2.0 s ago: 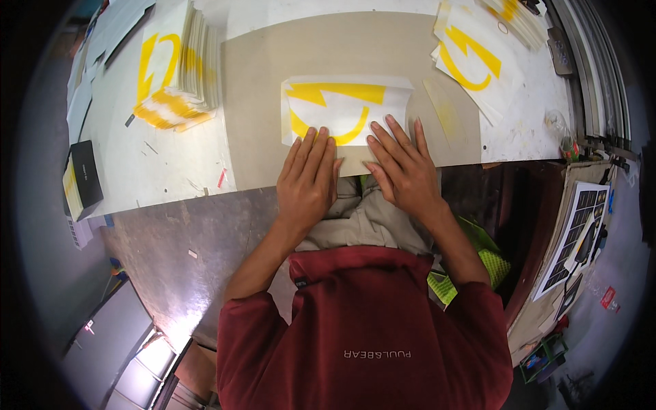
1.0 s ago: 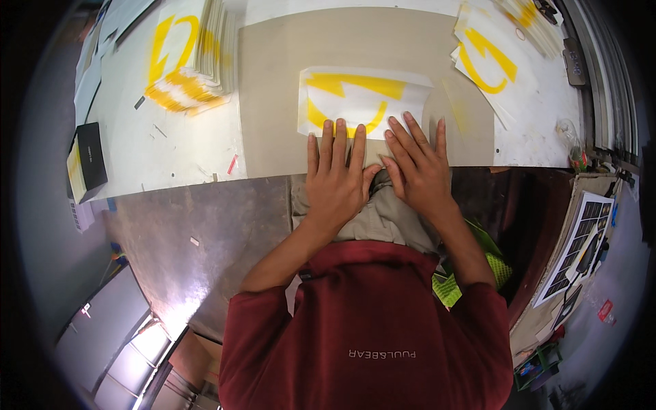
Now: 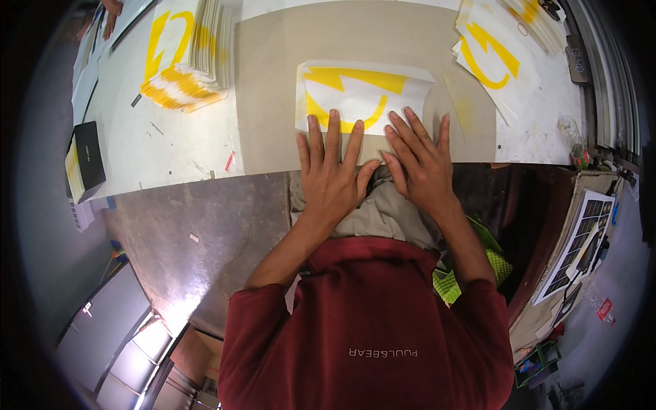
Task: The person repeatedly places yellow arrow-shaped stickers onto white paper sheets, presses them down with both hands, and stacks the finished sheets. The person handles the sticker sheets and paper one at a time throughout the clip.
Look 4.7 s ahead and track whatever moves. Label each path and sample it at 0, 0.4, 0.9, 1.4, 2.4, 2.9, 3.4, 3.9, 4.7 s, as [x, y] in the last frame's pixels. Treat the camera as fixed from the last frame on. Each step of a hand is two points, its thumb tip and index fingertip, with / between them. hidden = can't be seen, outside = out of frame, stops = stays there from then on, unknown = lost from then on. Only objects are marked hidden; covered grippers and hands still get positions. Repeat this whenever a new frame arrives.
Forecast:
white paper bag with yellow arrow logo: [362, 98] [360, 98] [363, 100] [364, 101] [367, 102] [362, 99] [366, 95] [370, 90] [379, 101]
translucent yellowish creasing strip: [456, 102] [456, 102] [456, 102] [456, 102] [456, 102] [426, 111] [396, 120] [434, 74] [375, 183]
left hand: [375, 161]/[362, 123] [370, 152]/[349, 114] [330, 144]/[320, 114] [309, 112]/[287, 108] [364, 127]/[361, 86] [366, 122]/[335, 66] unknown
right hand: [386, 155]/[388, 131] [386, 154]/[387, 132] [363, 149]/[372, 117] [405, 146]/[418, 122] [383, 71]/[388, 65] [430, 109]/[454, 85] [422, 137]/[429, 126] [439, 74]/[445, 62] [404, 191]/[396, 180]

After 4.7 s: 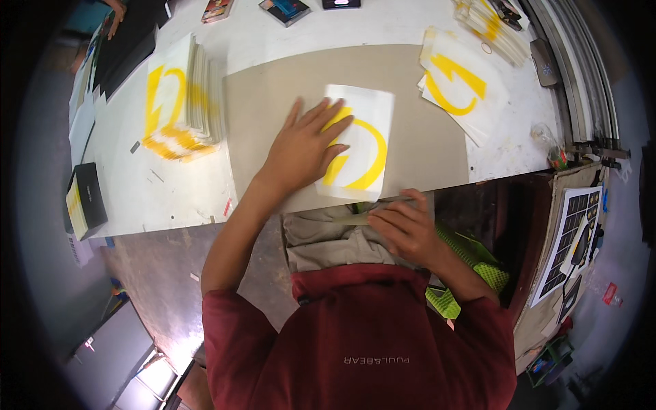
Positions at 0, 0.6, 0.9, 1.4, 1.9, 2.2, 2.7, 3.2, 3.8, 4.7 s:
white paper bag with yellow arrow logo: [356, 141] [348, 131] [351, 127] [349, 127] [352, 141] [340, 148] [156, 78] [163, 87] stops
white paper bag with yellow arrow logo: [462, 84] [462, 84] [462, 84] [462, 84] [462, 84] [462, 84] [462, 84] [460, 85] [368, 146] [354, 156]
translucent yellowish creasing strip: [356, 219] [358, 177] [387, 162] [374, 189] [432, 151] stops
left hand: [344, 146]/[348, 117] [352, 152]/[356, 120] [358, 173]/[359, 124] [353, 163]/[353, 121] [364, 202]/[360, 194] [335, 196]/[304, 157] [135, 99]/[125, 91] [178, 138]/[167, 126] [331, 141]/[341, 134] [298, 156]/[327, 150]
right hand: [385, 221]/[377, 213] [376, 179]/[368, 166] [411, 167]/[407, 154] [385, 200]/[389, 186] [406, 171]/[407, 167] [378, 176]/[374, 160] [360, 184]/[360, 165] [461, 123]/[463, 109] [418, 192]/[418, 176] [446, 219]/[442, 205]

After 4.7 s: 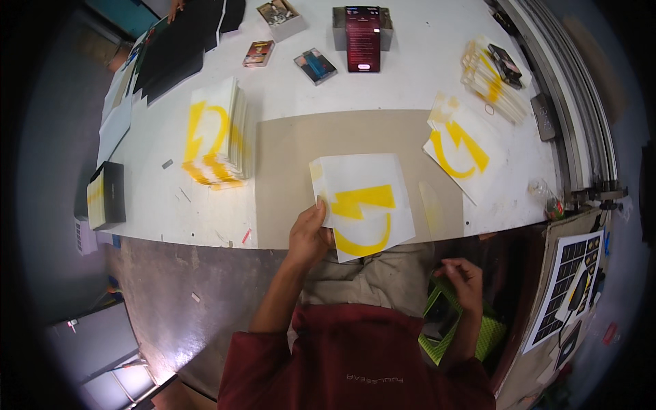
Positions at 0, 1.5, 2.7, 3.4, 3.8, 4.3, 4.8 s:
white paper bag with yellow arrow logo: [364, 205] [370, 216] [357, 196] [354, 173] [353, 165] stops
left hand: [316, 200]/[341, 198] [333, 218]/[332, 204] [330, 195]/[337, 195] [316, 161]/[334, 164] [328, 170]/[337, 163] [330, 183]/[338, 184] [329, 173]/[335, 172]
right hand: [443, 268]/[441, 256] [416, 203]/[424, 206] [394, 179]/[395, 181] [387, 158]/[374, 149] [381, 190]/[377, 173] [385, 154]/[371, 156] [384, 177]/[396, 178]

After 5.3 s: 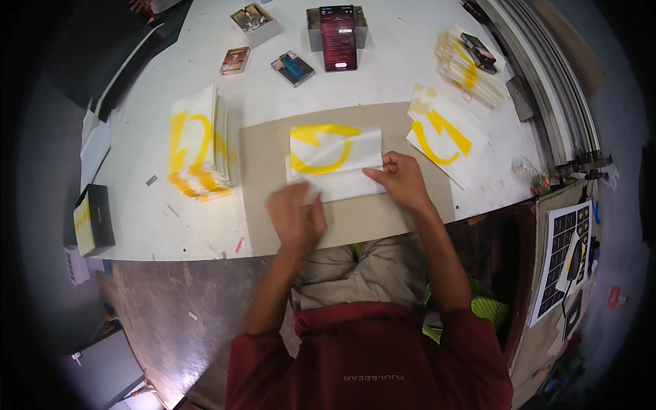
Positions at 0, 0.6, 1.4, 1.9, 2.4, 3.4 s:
white paper bag with yellow arrow logo: [335, 164] [337, 164] [332, 164] [345, 171] [339, 186] [345, 177]
left hand: [321, 196]/[313, 177] [351, 217]/[348, 192] [325, 227]/[305, 196] [346, 232]/[340, 208] [339, 228]/[339, 214] [345, 228]/[344, 210]
right hand: [366, 172]/[378, 171] [371, 213]/[373, 196] [383, 220]/[388, 197] [396, 164]/[398, 150] [392, 168]/[372, 169] [357, 96]/[359, 78]

